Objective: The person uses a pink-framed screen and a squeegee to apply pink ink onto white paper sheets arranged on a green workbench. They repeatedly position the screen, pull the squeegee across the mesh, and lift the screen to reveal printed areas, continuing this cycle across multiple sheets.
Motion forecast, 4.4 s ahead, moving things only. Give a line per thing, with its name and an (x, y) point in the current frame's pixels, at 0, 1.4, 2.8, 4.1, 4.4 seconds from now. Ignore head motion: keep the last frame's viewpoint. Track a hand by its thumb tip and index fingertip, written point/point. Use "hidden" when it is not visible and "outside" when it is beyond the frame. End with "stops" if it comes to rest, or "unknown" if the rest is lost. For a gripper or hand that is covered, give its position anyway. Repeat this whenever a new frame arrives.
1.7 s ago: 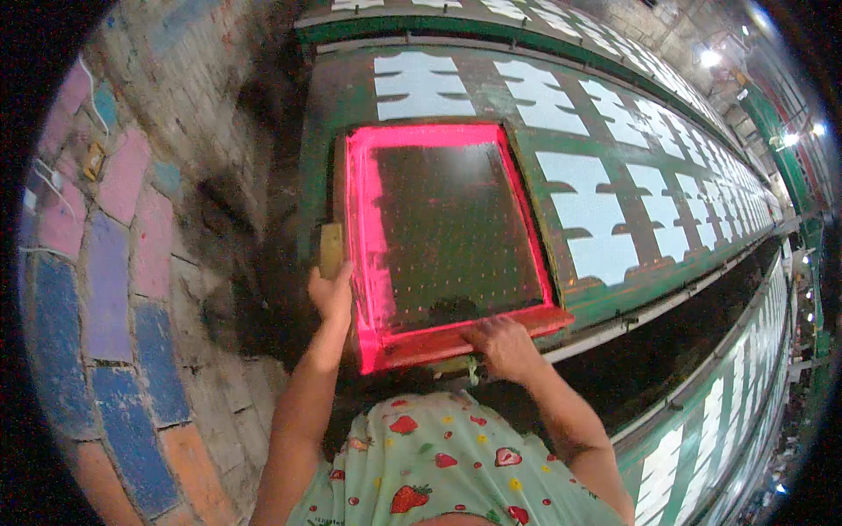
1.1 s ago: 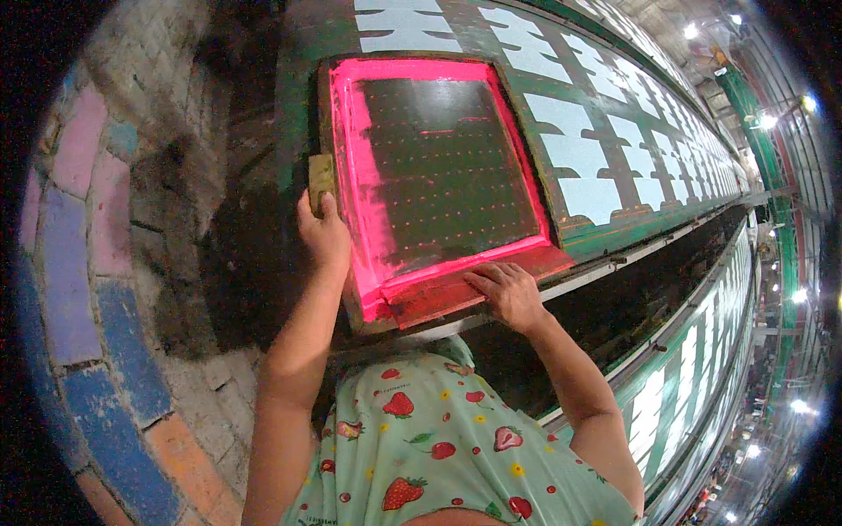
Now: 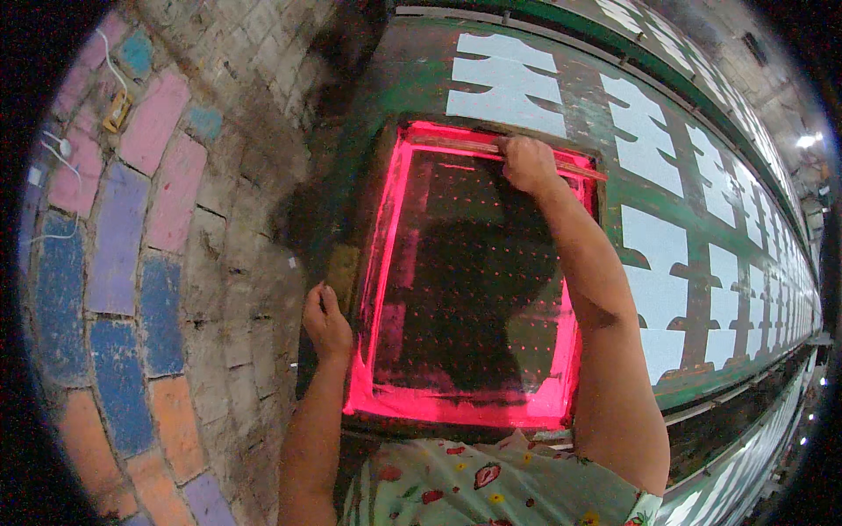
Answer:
pink-framed printing screen: (476, 276) (487, 283) (493, 280) (658, 305) (633, 297)
ink-stained wooden squeegee: (503, 154) (468, 418) (463, 413) (627, 401) (640, 406)
left hand: (326, 288)/(322, 282) (363, 274)/(340, 258) (335, 272)/(318, 262) (561, 304)/(549, 299) (561, 300)/(539, 296)
right hand: (511, 162)/(499, 146) (451, 431)/(454, 405) (592, 392)/(581, 387) (679, 385)/(688, 372) (648, 419)/(647, 404)

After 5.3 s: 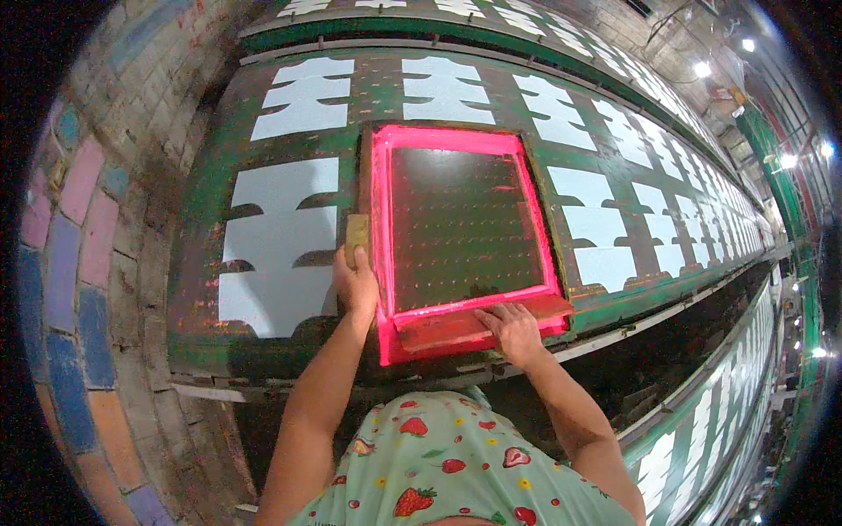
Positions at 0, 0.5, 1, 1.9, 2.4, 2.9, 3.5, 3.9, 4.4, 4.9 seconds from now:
pink-framed printing screen: (463, 233) (457, 235) (456, 228) (463, 239) (463, 242) (469, 236) (464, 238) (495, 229) (572, 226) (594, 229)
ink-stained wooden squeegee: (484, 323) (466, 191) (456, 141) (487, 302) (489, 345) (471, 347) (478, 350) (507, 334) (581, 317) (603, 314)
left hand: (359, 249)/(346, 244) (349, 259)/(336, 254) (344, 262)/(336, 260) (360, 249)/(333, 243) (356, 249)/(327, 244) (341, 253)/(323, 258) (345, 259)/(334, 259) (365, 248)/(352, 245) (496, 238)/(483, 235) (531, 244)/(521, 242)
right hand: (492, 331)/(480, 308) (473, 201)/(462, 185) (463, 147)/(456, 140) (497, 310)/(481, 293) (483, 364)/(481, 335) (557, 315)/(555, 307) (553, 311)/(549, 306) (583, 294)/(577, 290) (623, 285)/(619, 283) (636, 289)/(634, 284)

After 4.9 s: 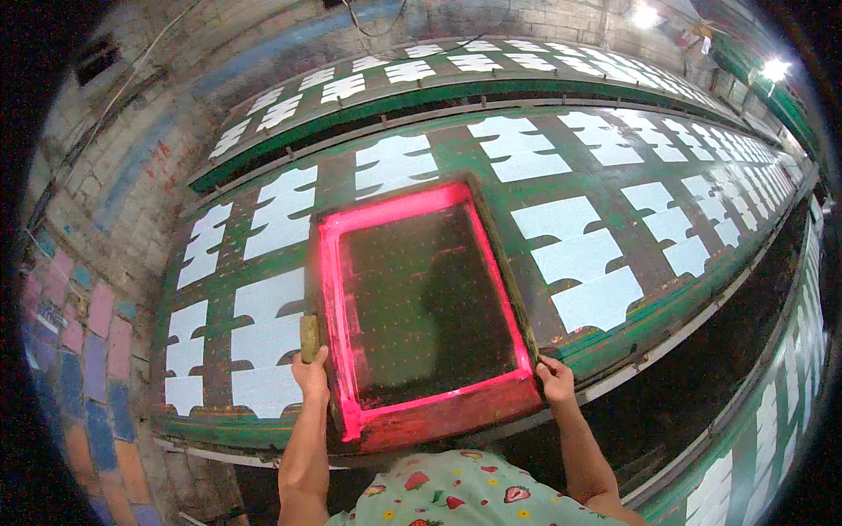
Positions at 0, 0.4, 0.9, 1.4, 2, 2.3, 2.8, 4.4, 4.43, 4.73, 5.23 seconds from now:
ink-stained wooden squeegee: (450, 413) (450, 415) (458, 394) (456, 382) (410, 247) (403, 221) (419, 265) (449, 419) stops
right hand: (535, 364)/(539, 355) (478, 428)/(462, 410) (461, 403)/(447, 392) (461, 387)/(441, 373) (408, 247)/(403, 243) (408, 224)/(399, 221) (419, 263)/(410, 261) (538, 369)/(536, 358) (539, 367)/(536, 358) (535, 362)/(535, 355) (541, 359)/(540, 352)

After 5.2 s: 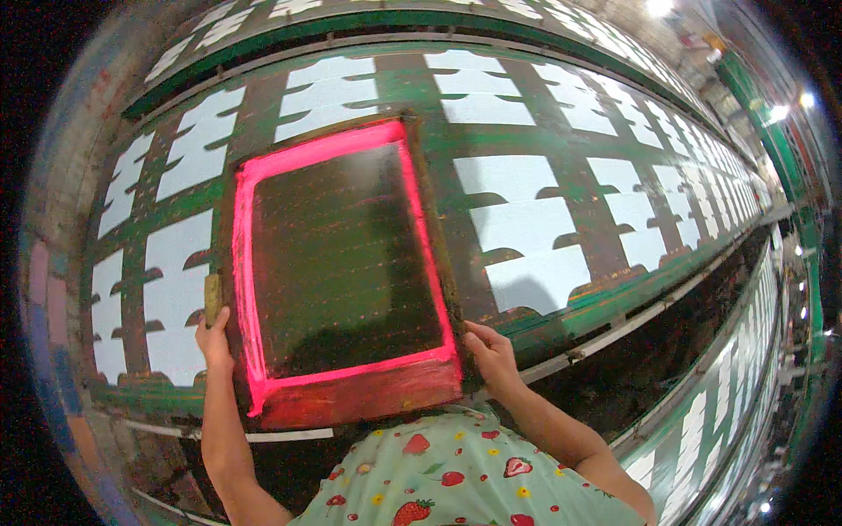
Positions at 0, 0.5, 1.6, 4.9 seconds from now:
pink-framed printing screen: (342, 270) (440, 239) (538, 235) (534, 237)
ink-stained wooden squeegee: (363, 393) (471, 356) (556, 334) (554, 297)
left hand: (224, 307)/(218, 301) (310, 281)/(300, 282) (433, 265)/(416, 265) (658, 249)/(789, 195)
right hand: (465, 338)/(465, 327) (543, 295)/(543, 282) (581, 345)/(573, 326) (558, 303)/(548, 292)

